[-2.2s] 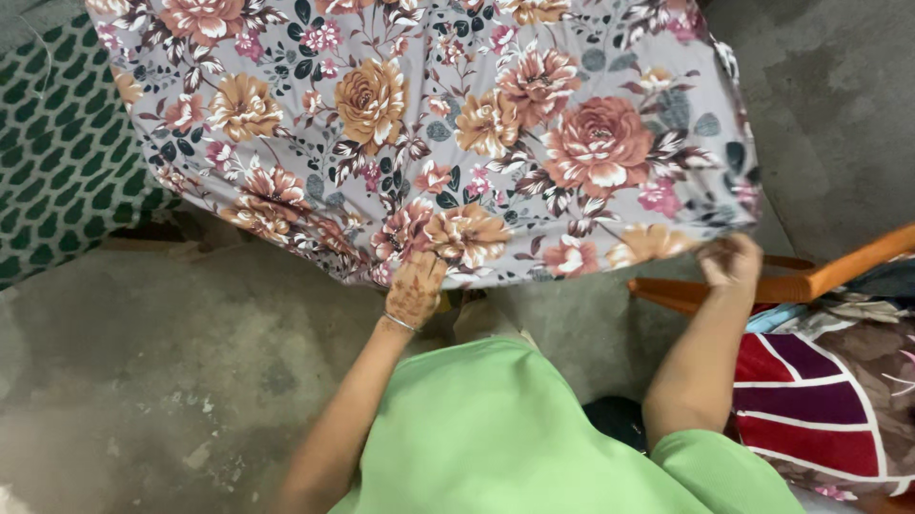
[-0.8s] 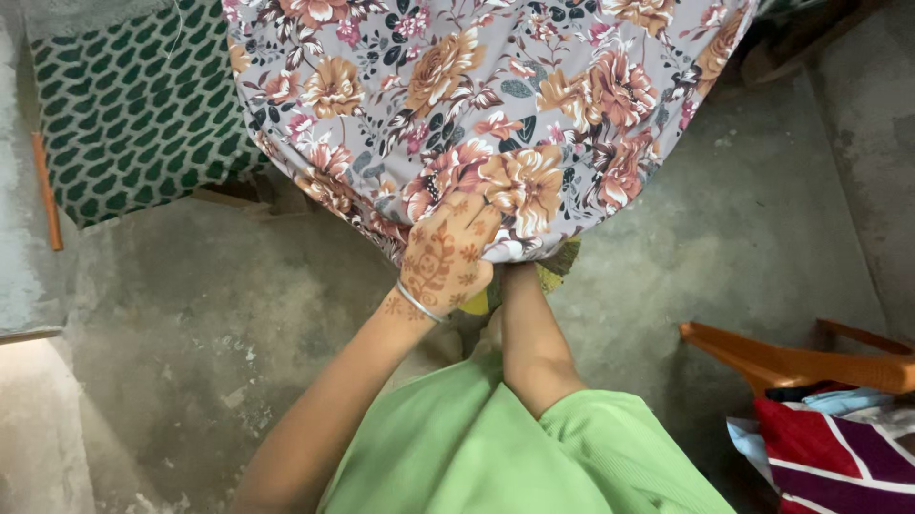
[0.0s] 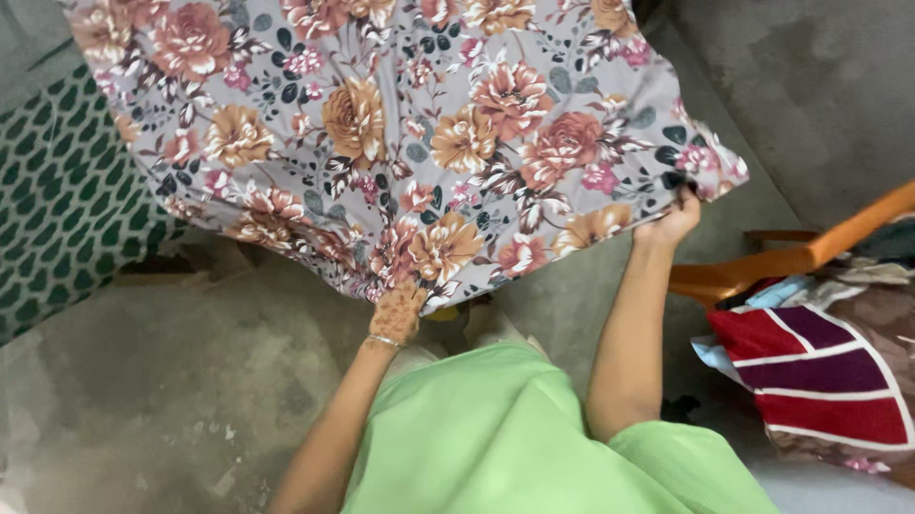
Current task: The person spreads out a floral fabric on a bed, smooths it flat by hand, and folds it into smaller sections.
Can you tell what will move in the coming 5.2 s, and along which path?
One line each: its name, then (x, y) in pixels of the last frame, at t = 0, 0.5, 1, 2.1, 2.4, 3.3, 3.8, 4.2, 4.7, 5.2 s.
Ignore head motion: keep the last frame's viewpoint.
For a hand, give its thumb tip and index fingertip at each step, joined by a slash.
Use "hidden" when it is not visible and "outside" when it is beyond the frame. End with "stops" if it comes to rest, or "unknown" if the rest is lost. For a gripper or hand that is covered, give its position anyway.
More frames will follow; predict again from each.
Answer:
grey floral fabric: (400, 121) (357, 111) (345, 140) (428, 148) (440, 148) (435, 164) (405, 165) (389, 160) (435, 156) (399, 160)
left hand: (415, 308)/(422, 291) (597, 267)/(604, 221) (571, 279)/(573, 255) (693, 320)/(705, 299) (710, 313)/(716, 292) (541, 261)/(534, 245) (534, 275)/(514, 257) (461, 277)/(438, 286) (495, 328)/(485, 307) (499, 293)/(488, 282)
right hand: (678, 187)/(672, 167) (617, 237)/(606, 222) (596, 310)/(606, 280) (680, 302)/(689, 268) (687, 305)/(693, 264) (710, 177)/(694, 173) (699, 133)/(683, 132) (695, 135)/(679, 132) (794, 185)/(787, 181) (521, 320)/(513, 270)

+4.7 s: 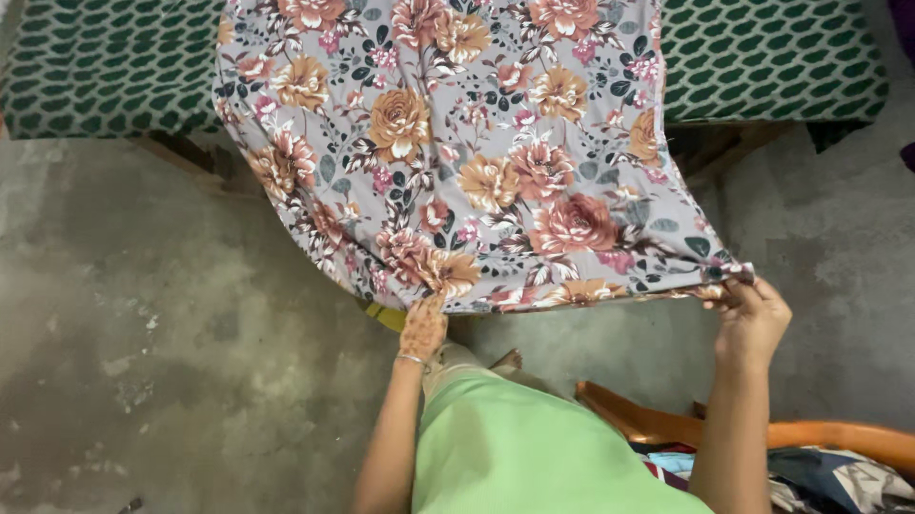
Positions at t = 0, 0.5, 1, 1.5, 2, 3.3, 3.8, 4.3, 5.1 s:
grey floral fabric: (457, 136) (428, 119) (430, 102) (400, 79) (428, 94) (408, 117) (445, 80) (439, 68) outside
left hand: (443, 313)/(443, 290) (459, 277)/(454, 264) (377, 274)/(383, 278) (457, 215)/(419, 223) (328, 220)/(334, 222) (159, 269)/(132, 278) (119, 221)/(89, 224) (145, 213)/(120, 207) outside
right hand: (736, 284)/(731, 279) (465, 299)/(477, 251) (486, 173)/(479, 174) (507, 151)/(494, 153) (569, 156)/(557, 140) (565, 251)/(559, 243) (813, 228)/(813, 220) (717, 207)/(738, 194) outside

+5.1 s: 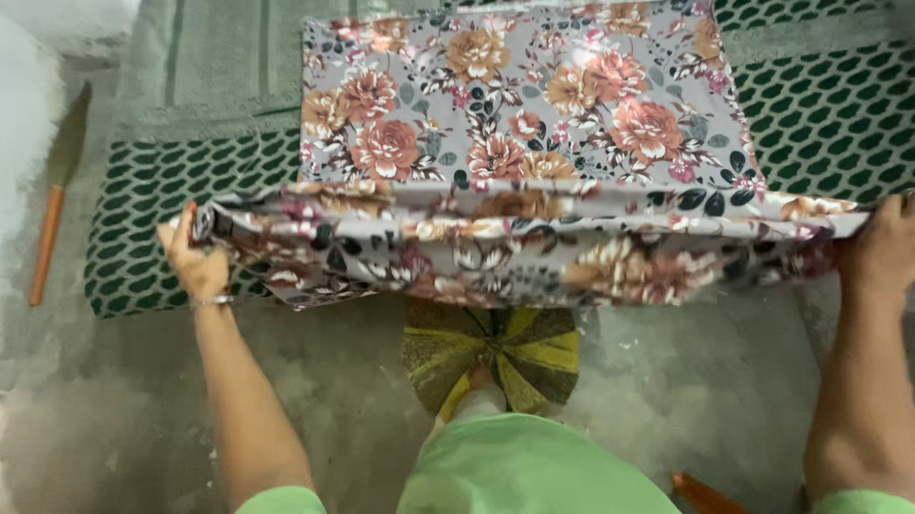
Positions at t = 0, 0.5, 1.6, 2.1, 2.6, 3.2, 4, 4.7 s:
grey floral fabric: (522, 178) (540, 128) (517, 159) (495, 211) (526, 218) (490, 268) (481, 278) (499, 290)
left hand: (212, 234)/(193, 208) (187, 124)/(189, 111) (227, 38)/(196, 54) (214, 110)/(197, 120) (325, 263)/(298, 253) (248, 369)/(237, 365) (282, 377)/(273, 371) (272, 393)/(265, 387)
right hand: (868, 208)/(889, 192) (858, 56)/(870, 42) (797, 45)/(792, 35) (805, 78)/(830, 68) (542, 271)/(544, 247) (433, 399)/(432, 370) (461, 411)/(454, 386) (451, 424)/(455, 407)

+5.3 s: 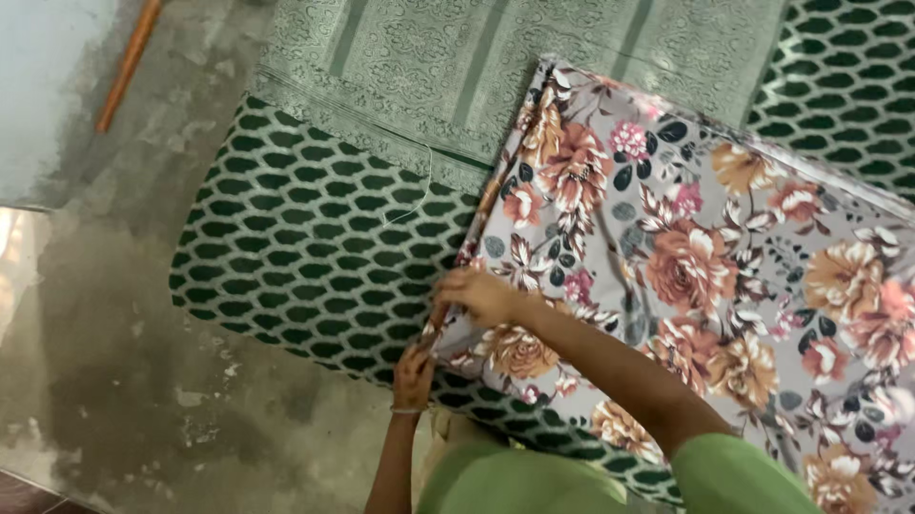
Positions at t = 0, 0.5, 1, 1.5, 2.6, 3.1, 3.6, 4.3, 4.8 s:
grey floral fabric: (701, 307) (668, 266) (658, 251) (669, 260) (758, 246) (758, 212) (719, 185) stops
left hand: (433, 357)/(430, 349) (436, 349)/(433, 343) (441, 343)/(442, 347) (448, 296)/(441, 281) (589, 153)/(587, 112) (557, 90)/(538, 61) (550, 92)/(533, 65) stops
right hand: (464, 308)/(436, 299) (579, 93)/(574, 76) (576, 62)/(581, 59) (570, 111)/(581, 82) (831, 121)/(841, 107) (812, 106)/(816, 102) (650, 195)/(638, 175) (607, 111)/(590, 87) (590, 60)/(591, 30)

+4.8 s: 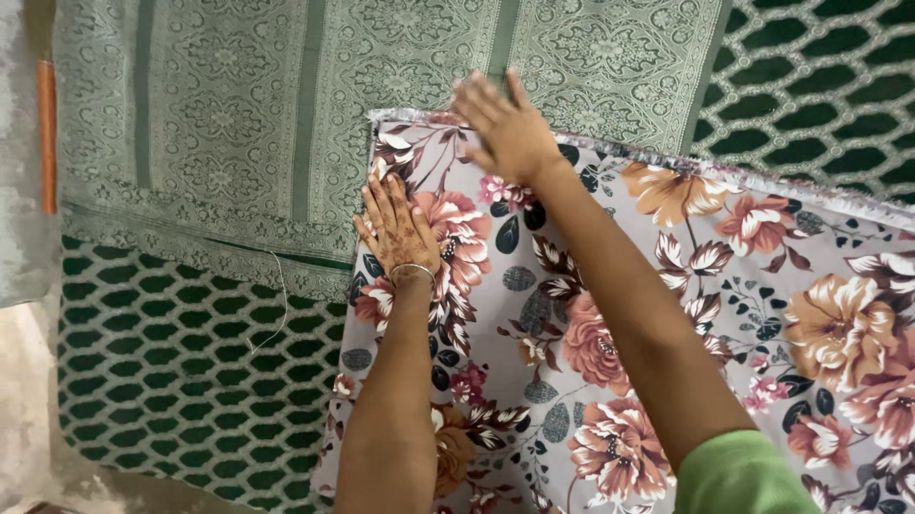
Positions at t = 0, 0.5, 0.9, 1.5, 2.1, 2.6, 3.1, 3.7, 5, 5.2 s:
grey floral fabric: (658, 364) (658, 364) (658, 364) (658, 364) (658, 364) (579, 406) (712, 362) stops
left hand: (417, 211)/(388, 175) (426, 209)/(393, 172) (460, 228)/(421, 191) (566, 347)/(562, 312) (561, 503)/(599, 486) outside/(571, 505) (529, 513)/(567, 498) (553, 513)/(591, 492) (637, 342)/(628, 304) (631, 340)/(619, 297)
right hand: (455, 156)/(445, 103) (571, 392)/(557, 360) (645, 280)/(672, 223) (564, 449)/(587, 420) (677, 496)/(713, 478) outside outside (860, 467)/(902, 455) outside (802, 310)/(822, 268)

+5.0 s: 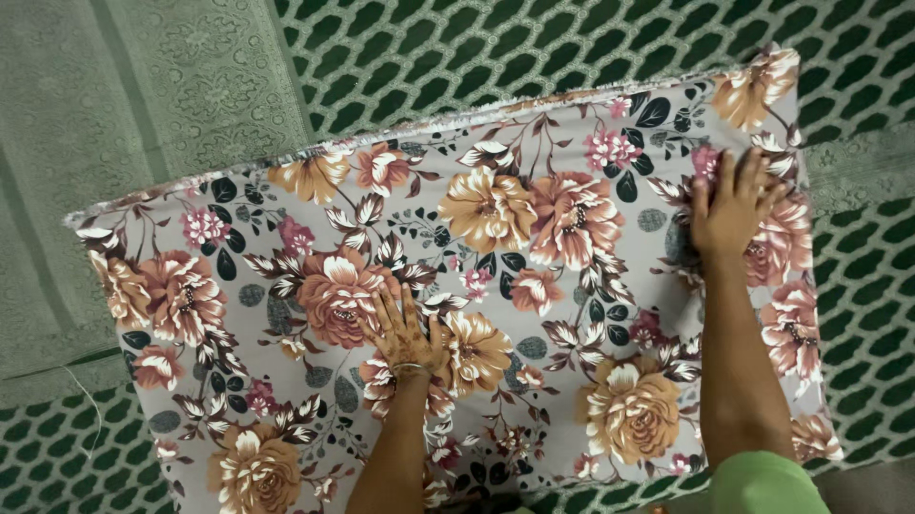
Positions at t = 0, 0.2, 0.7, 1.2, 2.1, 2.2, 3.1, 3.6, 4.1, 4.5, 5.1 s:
grey floral fabric: (472, 307) (472, 307) (472, 307) (472, 307) (436, 322) (440, 322) (494, 340) stops
left hand: (435, 318)/(403, 285) (437, 319)/(406, 285) (443, 316)/(414, 283) (436, 312)/(406, 278) (370, 219)/(368, 208) (366, 216)/(363, 204) (392, 174)/(391, 167) (410, 169)/(400, 153) (337, 260)/(316, 225) (308, 282)/(277, 247) (320, 254)/(295, 218)
right hand: (685, 190)/(706, 158) (542, 249)/(543, 214) (516, 156)/(523, 119) (664, 142)/(691, 101) (769, 144)/(771, 133) (786, 127)/(783, 120) (644, 137)/(661, 99) (600, 141)/(618, 91) (605, 148)/(626, 105) (470, 247)/(468, 210) (336, 280)/(330, 238)

